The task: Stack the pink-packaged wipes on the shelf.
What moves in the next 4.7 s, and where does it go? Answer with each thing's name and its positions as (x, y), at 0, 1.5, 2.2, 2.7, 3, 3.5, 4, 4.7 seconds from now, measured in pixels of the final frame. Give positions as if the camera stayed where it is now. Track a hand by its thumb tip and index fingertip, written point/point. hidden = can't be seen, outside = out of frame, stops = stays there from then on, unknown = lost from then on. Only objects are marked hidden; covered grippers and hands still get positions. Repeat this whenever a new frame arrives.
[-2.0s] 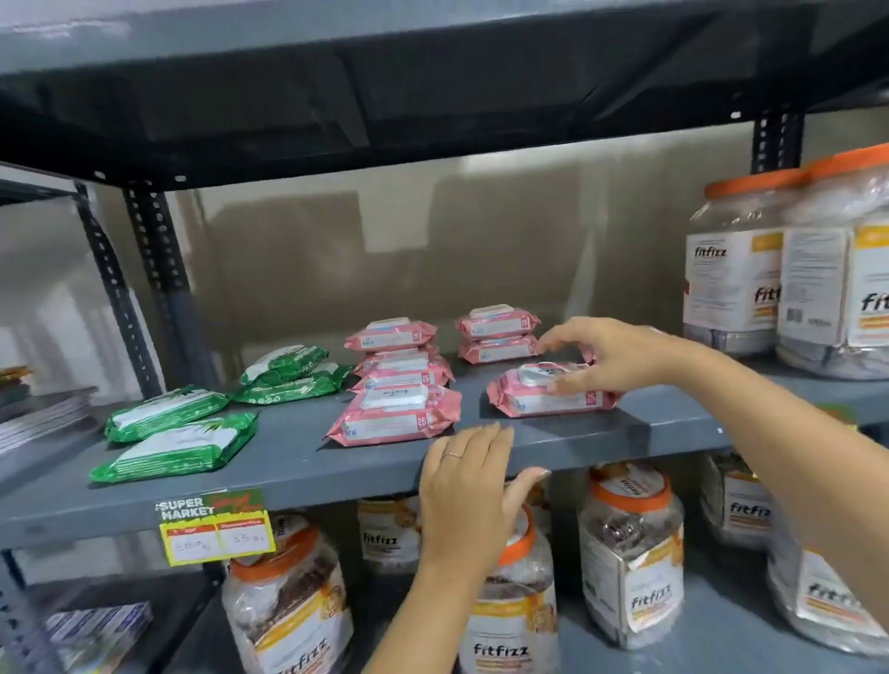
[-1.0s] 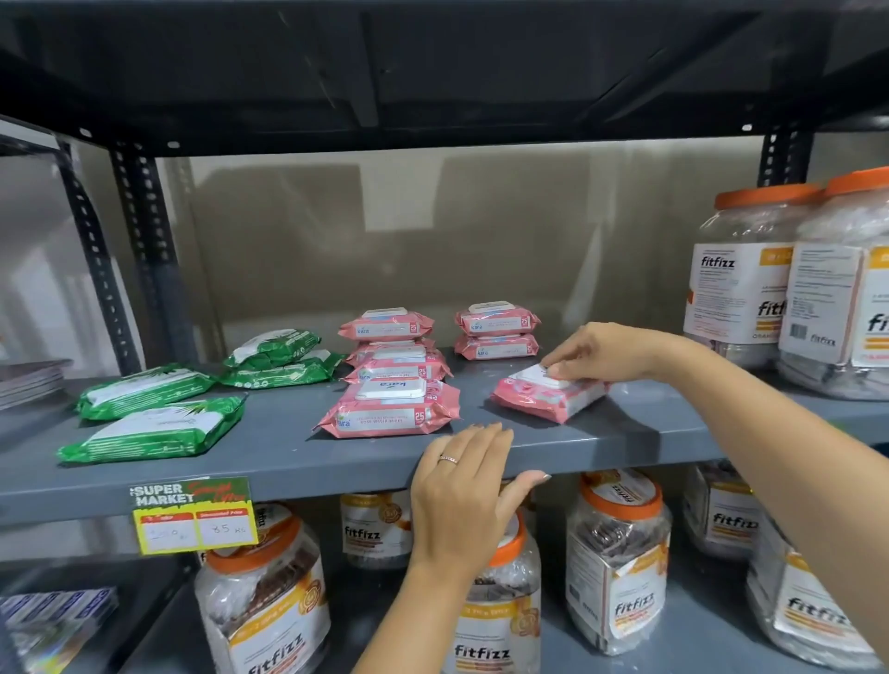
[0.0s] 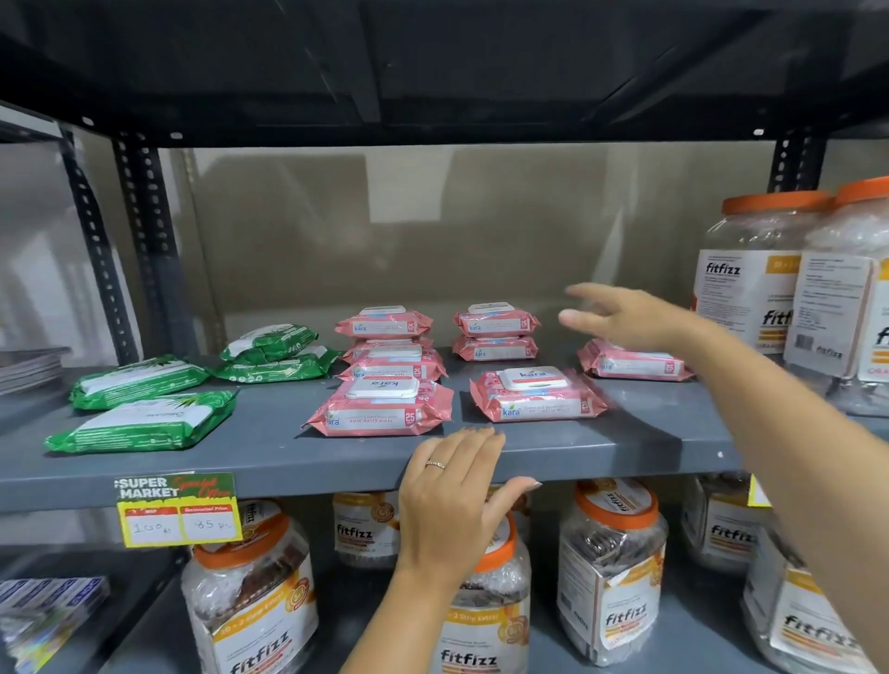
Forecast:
pink wipes pack: (636, 361) (518, 359) (540, 362) stops
left hand: (531, 472)/(496, 436) (530, 472)/(497, 437) (529, 473)/(498, 436) (531, 475)/(500, 439) (532, 476)/(500, 439) (530, 475)/(500, 439) (392, 470)/(351, 447) (346, 472)/(312, 448)
right hand: (560, 319)/(565, 288) (522, 377)/(494, 336) (538, 325)/(541, 342) (542, 364)/(529, 345) (537, 373)/(514, 332) (514, 376)/(509, 334) (488, 373)/(474, 300) (372, 413)/(366, 386)

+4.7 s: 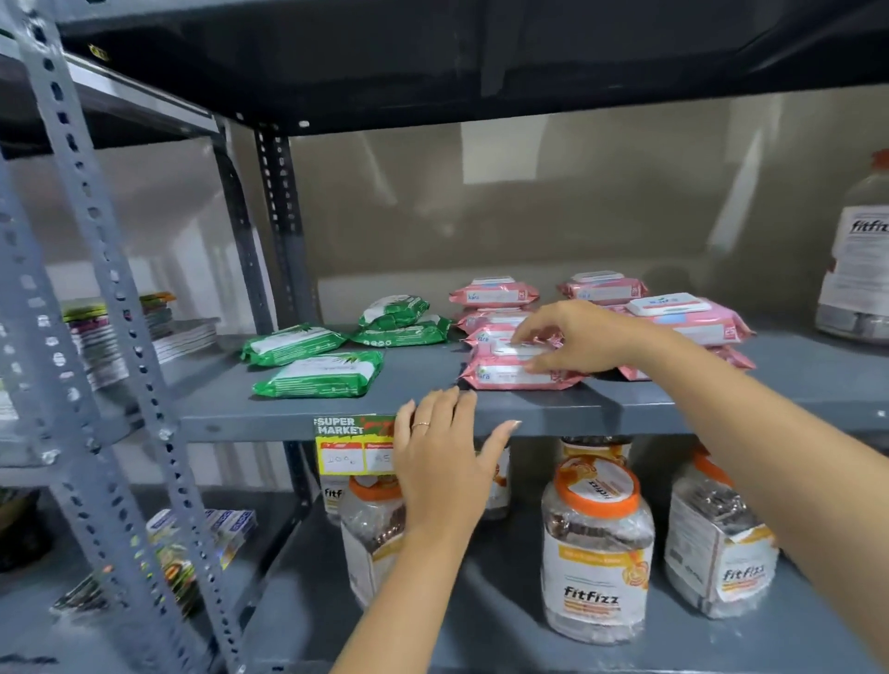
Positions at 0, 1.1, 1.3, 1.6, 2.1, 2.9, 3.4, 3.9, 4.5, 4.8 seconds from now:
pink wipes pack: (493, 335) (493, 335) (493, 335) (493, 335) (493, 335) (509, 308) (521, 337) (521, 334) (515, 337) (511, 336)
right hand: (522, 368)/(508, 345) (503, 344)/(496, 338) (517, 366)/(487, 329) (490, 364)/(487, 335) (500, 282)/(509, 265) (505, 313)/(502, 283) (507, 342)/(489, 306) (490, 326)/(489, 316) (482, 305)/(507, 316) (526, 352)/(485, 315)

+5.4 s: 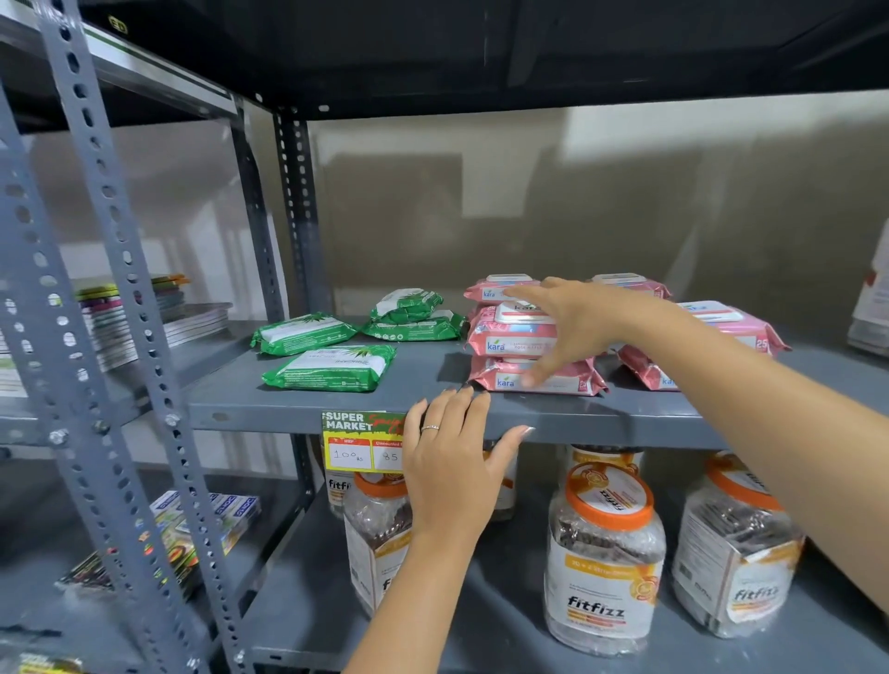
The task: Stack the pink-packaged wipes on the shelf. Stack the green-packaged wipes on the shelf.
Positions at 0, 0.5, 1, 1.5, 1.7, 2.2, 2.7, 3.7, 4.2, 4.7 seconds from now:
green wipes pack: (331, 367) (331, 367) (331, 367) (324, 367) (326, 367) (366, 366) (374, 363) (379, 365) (373, 365) (391, 365)
left hand: (517, 422)/(478, 397) (518, 422)/(479, 398) (452, 408)/(431, 389) (361, 431)/(321, 403) (361, 429)/(324, 402) (366, 429)/(332, 406) stops
right hand: (518, 379)/(505, 290) (529, 382)/(509, 291) (481, 356)/(467, 258) (344, 380)/(350, 348) (335, 376)/(343, 349) (378, 378)/(380, 352) (378, 378)/(388, 351) (388, 361)/(361, 356) (379, 375)/(355, 355) (367, 371)/(371, 349)

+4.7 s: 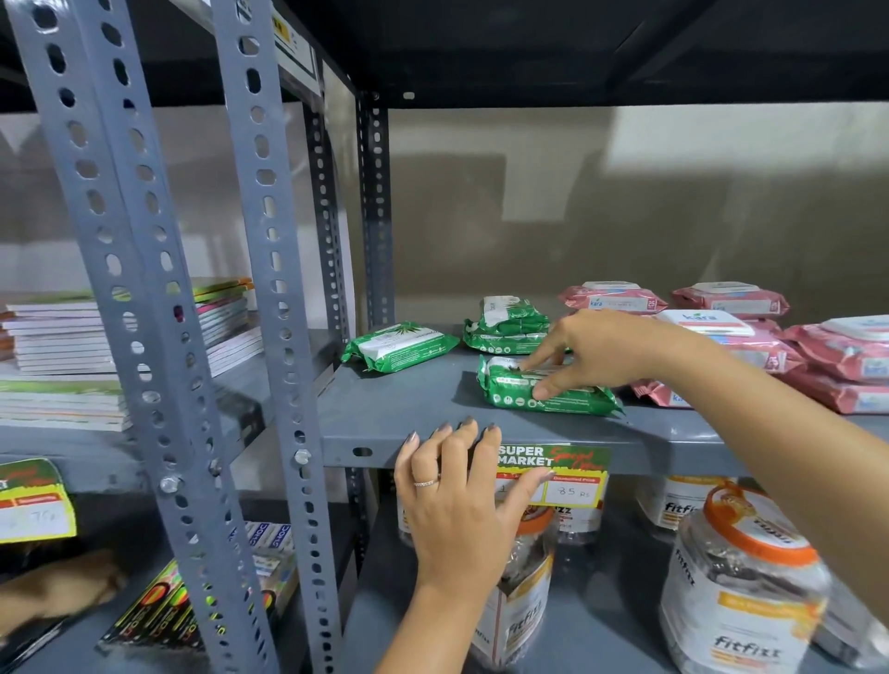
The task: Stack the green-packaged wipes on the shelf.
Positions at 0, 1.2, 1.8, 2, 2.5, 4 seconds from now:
green wipes pack: (399, 346) (398, 348) (535, 331) (554, 359) (554, 359) (546, 356)
right hand: (530, 395)/(513, 368) (421, 365)/(371, 333) (552, 354)/(489, 314) (568, 386)/(507, 331) (559, 372)/(520, 345) (550, 374)/(519, 342)

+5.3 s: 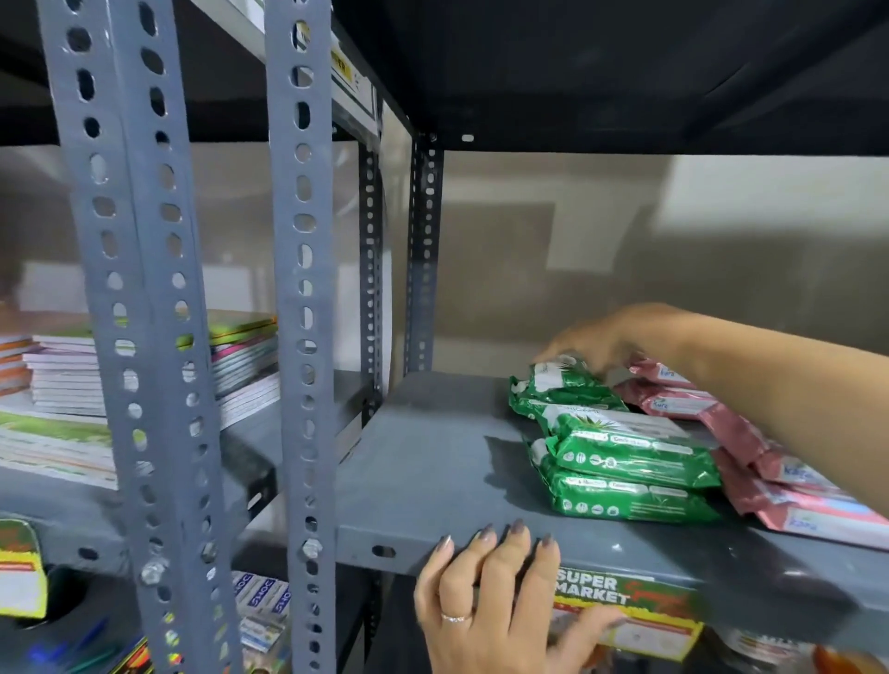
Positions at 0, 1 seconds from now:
right hand: (602, 388)/(528, 363) (555, 387)/(565, 363)

